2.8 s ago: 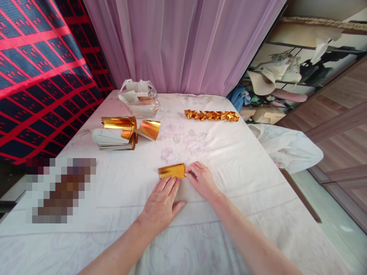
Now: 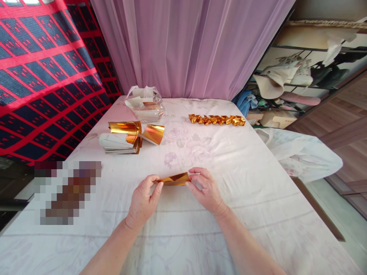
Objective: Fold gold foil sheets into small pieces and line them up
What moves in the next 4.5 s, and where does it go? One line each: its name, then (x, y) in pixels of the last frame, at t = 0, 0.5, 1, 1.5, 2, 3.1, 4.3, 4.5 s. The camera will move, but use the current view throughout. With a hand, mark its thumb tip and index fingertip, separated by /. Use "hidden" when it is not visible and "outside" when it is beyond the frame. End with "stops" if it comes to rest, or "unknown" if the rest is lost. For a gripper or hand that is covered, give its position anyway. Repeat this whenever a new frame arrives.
gold foil sheet with white backing: (175, 180) (174, 183) (174, 185) (174, 188) (176, 179) (174, 184) stops
left hand: (160, 183)/(160, 180) (159, 182)/(158, 174) (160, 182)/(160, 174) (160, 183)/(163, 180) (161, 186)/(161, 171) (159, 184)/(161, 180) (158, 187)/(164, 183) (161, 189)/(166, 183)
right hand: (189, 181)/(188, 181) (191, 180)/(186, 173) (193, 181)/(185, 175) (192, 181)/(183, 177) (192, 178)/(188, 180) (190, 183)/(183, 180) (190, 184)/(179, 184) (190, 186)/(179, 186)

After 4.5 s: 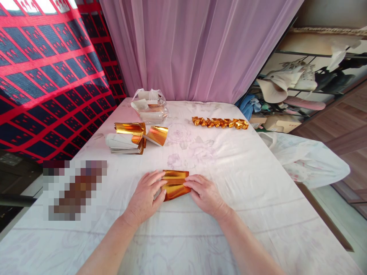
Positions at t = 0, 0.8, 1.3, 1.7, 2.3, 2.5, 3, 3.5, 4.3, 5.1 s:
left hand: (164, 190)/(169, 184) (169, 199)/(170, 185) (168, 192)/(170, 186) (168, 189)/(170, 179) (182, 204)/(186, 195) (184, 206)/(185, 194) (183, 208)/(185, 192) stops
right hand: (193, 187)/(182, 186) (185, 196)/(181, 190) (185, 191)/(181, 189) (187, 187)/(183, 188) stops

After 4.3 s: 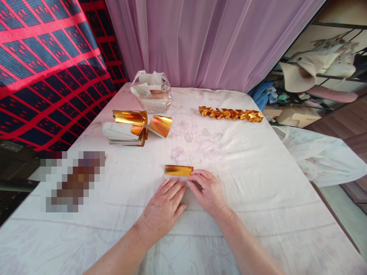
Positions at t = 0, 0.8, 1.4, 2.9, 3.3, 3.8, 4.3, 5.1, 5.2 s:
right hand: (190, 180)/(188, 182) (190, 180)/(188, 181) (190, 180)/(188, 181) (195, 184)/(189, 181) (198, 175)/(195, 173) (192, 180)/(191, 183) (192, 180)/(191, 183) (190, 180)/(185, 182) (187, 182)/(183, 182)

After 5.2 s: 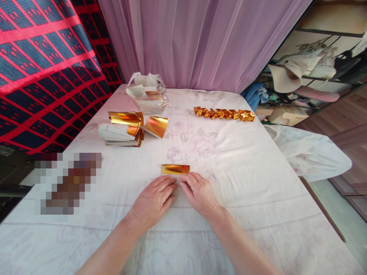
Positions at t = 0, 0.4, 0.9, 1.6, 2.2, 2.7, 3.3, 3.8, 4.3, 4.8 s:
left hand: (174, 195)/(177, 187) (171, 194)/(176, 186) (163, 191)/(169, 188) (154, 188)/(162, 187) (163, 193)/(170, 184) (157, 189)/(163, 187) (169, 194)/(175, 186) (171, 194)/(175, 185) (162, 192)/(167, 185) (159, 192)/(163, 186)
right hand: (183, 181)/(179, 181) (183, 181)/(181, 186) (183, 181)/(181, 186) (184, 181)/(182, 186) (175, 181)/(180, 182) (190, 183)/(182, 184) (186, 192)/(179, 185) (185, 191)/(178, 184) (190, 191)/(183, 186) (189, 191)/(183, 183)

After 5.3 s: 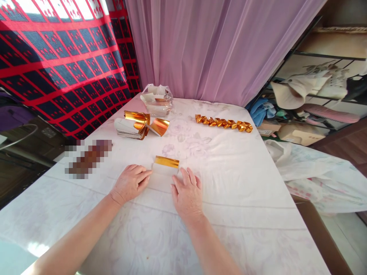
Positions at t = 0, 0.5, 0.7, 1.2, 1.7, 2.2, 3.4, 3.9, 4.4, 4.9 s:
gold foil sheet with white backing: (166, 167) (166, 167) (166, 168) (167, 164) (168, 166) (168, 168) (162, 166) (152, 166) (154, 183) (163, 175)
left hand: (148, 176)/(153, 173) (146, 174)/(152, 173) (148, 175)/(151, 174) (155, 174)/(157, 162) (155, 173)/(159, 165) (153, 174)/(155, 173) (155, 169)/(157, 173) (151, 164)/(152, 170) (156, 179)/(160, 181) (150, 167)/(160, 175)
right hand: (173, 184)/(171, 177) (176, 185)/(174, 179) (179, 179)/(176, 175) (177, 175)/(175, 170) (176, 175)/(173, 173) (179, 174)/(177, 173) (171, 177)/(165, 173) (162, 187)/(154, 186) (170, 177)/(167, 165) (177, 170)/(177, 174)

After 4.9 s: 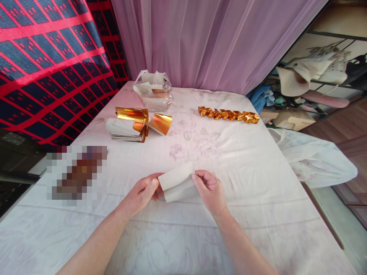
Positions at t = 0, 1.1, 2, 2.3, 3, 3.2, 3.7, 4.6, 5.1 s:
gold foil sheet with white backing: (178, 184) (185, 176) (185, 176) (184, 177) (185, 176) (185, 174) stops
left hand: (164, 180)/(173, 183) (181, 197)/(183, 180) (179, 194)/(181, 180) (178, 193)/(181, 180) (174, 187)/(178, 184) (175, 184)/(175, 185) (173, 180)/(176, 167) (187, 202)/(188, 183) (187, 201)/(187, 182)
right hand: (193, 176)/(191, 180) (199, 172)/(198, 176) (202, 185)/(192, 177) (199, 186)/(193, 180) (197, 186)/(193, 182) (198, 183)/(195, 183) (198, 177)/(198, 183) (197, 176)/(200, 181) (198, 176)/(197, 176)

